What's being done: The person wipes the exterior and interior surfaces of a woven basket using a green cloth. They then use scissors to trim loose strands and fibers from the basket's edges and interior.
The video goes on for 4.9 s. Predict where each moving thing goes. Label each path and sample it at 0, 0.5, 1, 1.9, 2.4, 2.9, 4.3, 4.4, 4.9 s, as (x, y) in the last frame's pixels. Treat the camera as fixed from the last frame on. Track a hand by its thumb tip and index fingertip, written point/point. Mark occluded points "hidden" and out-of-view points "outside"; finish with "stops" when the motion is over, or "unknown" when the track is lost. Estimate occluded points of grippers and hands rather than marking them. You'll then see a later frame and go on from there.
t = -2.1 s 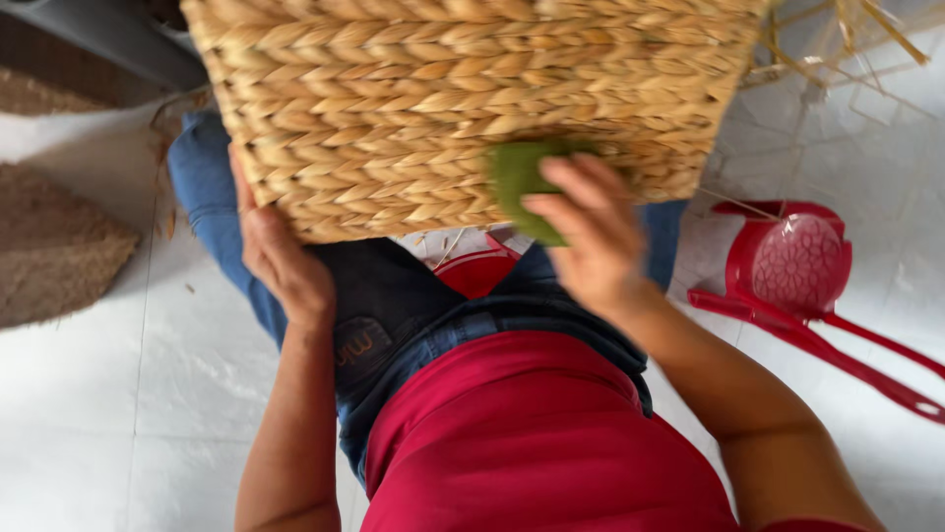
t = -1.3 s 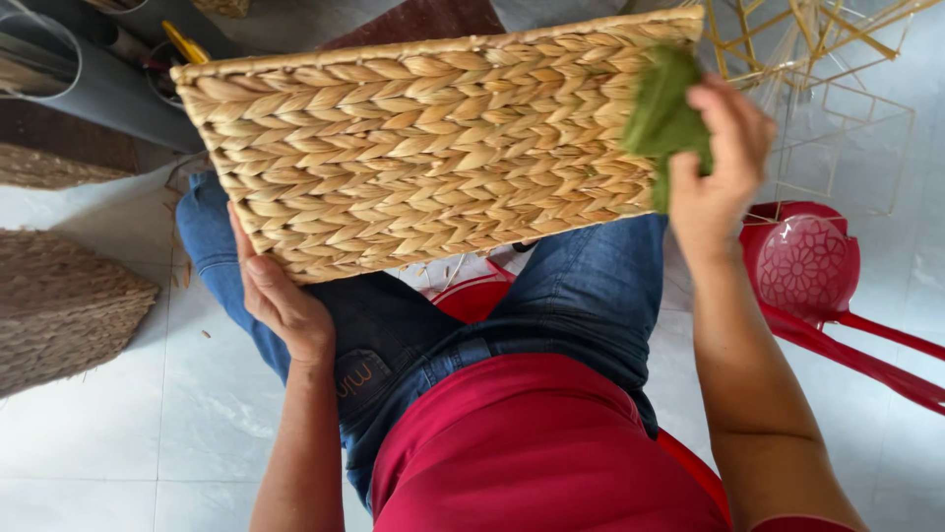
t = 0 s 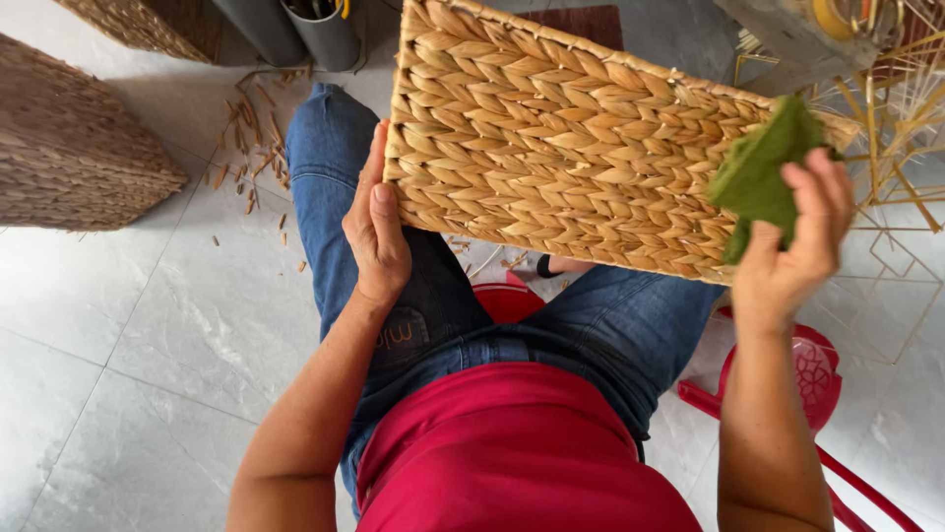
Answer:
woven rectangular basket: (588, 145) (589, 143) (589, 148) (572, 147) (571, 146) (548, 156) (584, 146) (580, 143) (557, 139)
green cloth: (768, 170) (365, 98) (777, 170) (573, 229) (585, 161) (597, 117) (804, 172) (759, 175) (381, 162)
left hand: (379, 183)/(375, 130) (365, 173)/(379, 149) (380, 179)/(376, 127) (357, 180)/(353, 125) (356, 179)/(354, 125) (351, 185)/(346, 128) (373, 175)/(372, 125) (373, 176)/(372, 126) (364, 191)/(345, 157)
right hand: (766, 205)/(782, 166) (370, 163)/(335, 112) (797, 204)/(813, 144) (598, 261)/(582, 231) (565, 196)/(579, 159) (616, 121)/(619, 97) (825, 196)/(856, 152) (772, 190)/(798, 153) (352, 210)/(335, 164)

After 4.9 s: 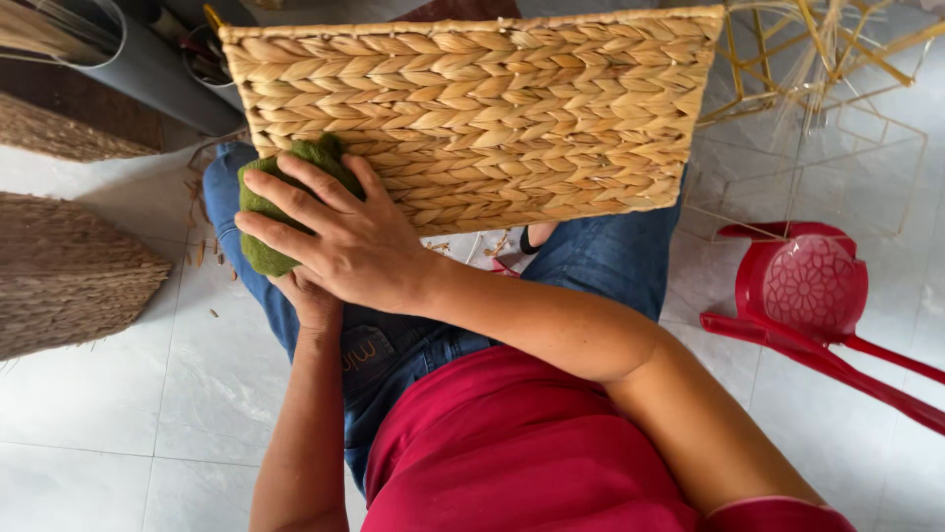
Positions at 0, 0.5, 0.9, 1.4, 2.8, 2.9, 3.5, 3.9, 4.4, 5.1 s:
woven rectangular basket: (472, 121) (478, 127) (492, 118) (480, 116) (466, 127) (467, 128) (481, 119) (487, 128) (473, 123) (466, 132)
green cloth: (292, 199) (643, 177) (400, 193) (494, 143) (610, 71) (531, 71) (518, 112) (563, 160) (442, 218) (642, 203)
left hand: (302, 230)/(279, 204) (278, 223)/(268, 170) (287, 220)/(274, 175) (280, 215)/(268, 168) (278, 221)/(268, 166) (277, 224)/(267, 170) (278, 218)/(270, 170) (279, 219)/(270, 169) (270, 211)/(256, 160) (584, 17)/(539, 11)
right hand: (285, 252)/(243, 217) (644, 211)/(623, 179) (403, 256)/(374, 210) (515, 175)/(481, 160) (617, 120)/(601, 71) (541, 119)/(512, 85) (550, 142)/(507, 134) (576, 202)/(550, 177) (454, 260)/(419, 249) (646, 223)/(661, 176)

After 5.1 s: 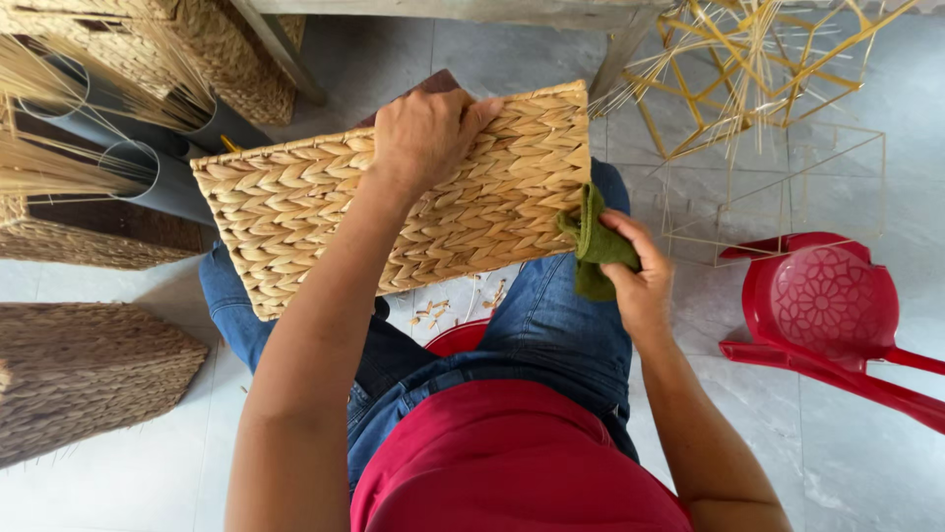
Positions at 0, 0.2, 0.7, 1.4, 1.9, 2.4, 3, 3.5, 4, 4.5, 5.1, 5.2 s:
woven rectangular basket: (421, 207) (413, 202) (409, 173) (421, 159) (433, 149) (428, 152) (435, 145) (431, 160) (434, 169) (440, 172) (424, 169) (424, 170)
green cloth: (596, 244) (592, 245) (593, 212) (621, 76) (337, 120) (516, 108) (330, 203) (564, 164) (358, 253) (551, 212) (429, 259) (488, 240)
left hand: (497, 102)/(465, 102) (449, 108)/(438, 76) (276, 265)/(247, 228) (254, 161)/(225, 128) (257, 195)/(254, 154) (268, 190)/(260, 150) (248, 185)/(262, 145) (258, 187)/(265, 149) (251, 189)/(260, 153) (260, 193)/(265, 156) (251, 196)/(261, 159) (251, 197)/(260, 159)
right hand: (606, 261)/(608, 217) (601, 265)/(605, 220) (598, 229)/(610, 174) (622, 75)/(632, 33) (358, 131)/(324, 100) (543, 127)/(504, 97) (347, 232)/(295, 213) (578, 189)/(555, 153) (371, 272)/(325, 270) (549, 232)/(530, 212) (436, 278)/(398, 275) (493, 257)/(460, 249)

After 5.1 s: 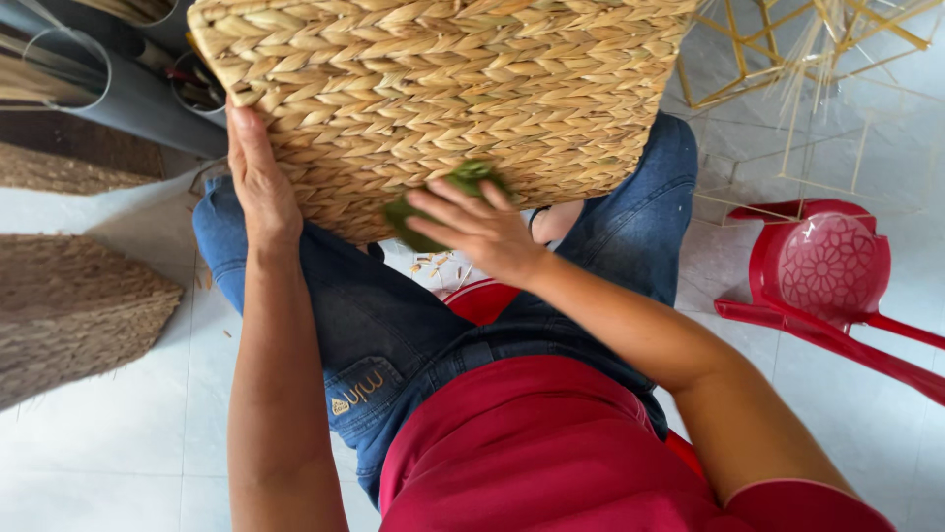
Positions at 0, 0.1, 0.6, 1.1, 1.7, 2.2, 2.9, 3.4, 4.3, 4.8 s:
woven rectangular basket: (450, 96) (450, 98) (452, 86) (462, 78) (481, 58) (465, 55) (470, 51) (472, 59) (450, 83) (465, 91)
green cloth: (443, 204) (512, 187) (621, 31) (408, 73) (405, 19) outside (347, 135) (624, 113) (684, 103) (677, 124)
left hand: (237, 116)/(243, 65) (238, 118)/(242, 65) (242, 110)/(245, 62) (249, 114)/(240, 66) (291, 109)/(257, 60) (272, 104)/(248, 52) (231, 98)/(248, 40) (260, 102)/(251, 49) (238, 123)/(248, 78) (239, 123)/(250, 84)
right hand: (449, 226)/(408, 222) (514, 206)/(481, 195) (598, 79)/(644, 18) (420, 89)/(388, 76) (419, 58)/(367, 7) (564, 24)/outside (343, 172)/(296, 150) (638, 136)/(609, 100) (661, 126)/(680, 96) (647, 132)/(664, 110)

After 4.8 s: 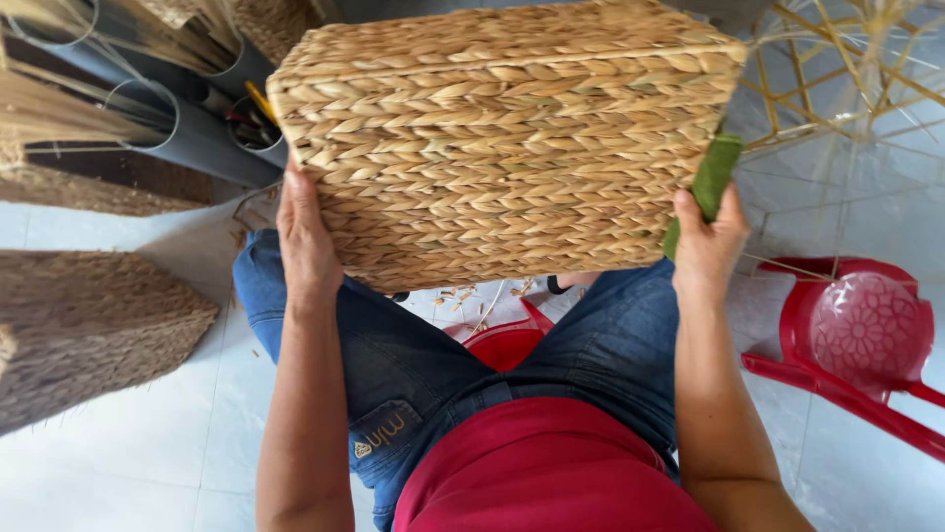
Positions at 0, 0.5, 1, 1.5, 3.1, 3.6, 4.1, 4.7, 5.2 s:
woven rectangular basket: (502, 148) (519, 140) (520, 137) (512, 143) (502, 125) (512, 121) (513, 122) (509, 128) (520, 124)
green cloth: (709, 185) (519, 204) (549, 224) (594, 196) (602, 199) stops
metal scissors: hidden hidden hidden hidden hidden (477, 119) (467, 109) (536, 60) (678, 68)
left hand: (293, 174)/(305, 136) (307, 164)/(307, 123) (331, 159)/(303, 128) (338, 146)/(329, 129) (336, 133)/(324, 135) (350, 105)/(330, 110) (349, 98)/(333, 107) (257, 103)/(247, 112) (359, 98)/(305, 86)
right hand: (678, 191)/(696, 171) (529, 229)/(508, 200) (576, 236)/(545, 217) (576, 254)/(590, 196) (805, 135)/(830, 65) (530, 172)/(491, 98) (522, 142)/(469, 87) (548, 94)/(538, 47) (660, 134)/(683, 73)

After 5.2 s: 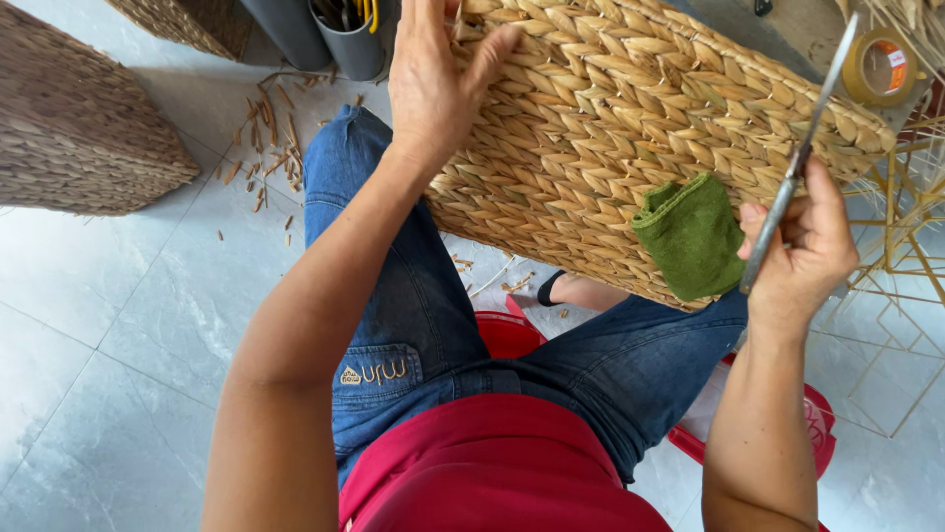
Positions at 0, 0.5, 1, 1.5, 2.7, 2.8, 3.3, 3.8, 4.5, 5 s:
woven rectangular basket: (642, 140) (640, 149) (634, 157) (620, 148) (598, 147) (593, 147) (602, 175) (600, 172) (610, 150) (615, 138)
green cloth: (691, 236) (691, 236) (691, 236) (691, 236) (691, 236) (691, 236) (674, 218) (477, 206) (623, 156) (733, 139)
metal scissors: (799, 160) (792, 208) (744, 237) (872, 282) hidden hidden hidden hidden hidden hidden
left hand: (505, 35)/outside (452, 90)/(428, 80) (447, 97)/(427, 54) (422, 102)/(414, 54) (403, 122)/(387, 82) (406, 118)/(394, 75) (422, 99)/(427, 57) (420, 90)/(426, 45) (433, 95)/(434, 43) (434, 96)/(430, 48)
right hand: (750, 210)/(800, 166) (742, 247)/(787, 209) (705, 268)/(752, 238) (839, 281)/(858, 267) (942, 129)/outside (870, 224)/(873, 192) (651, 250)/(659, 221) (470, 233)/(446, 210) (581, 181)/(614, 145) (753, 172)/(781, 112)

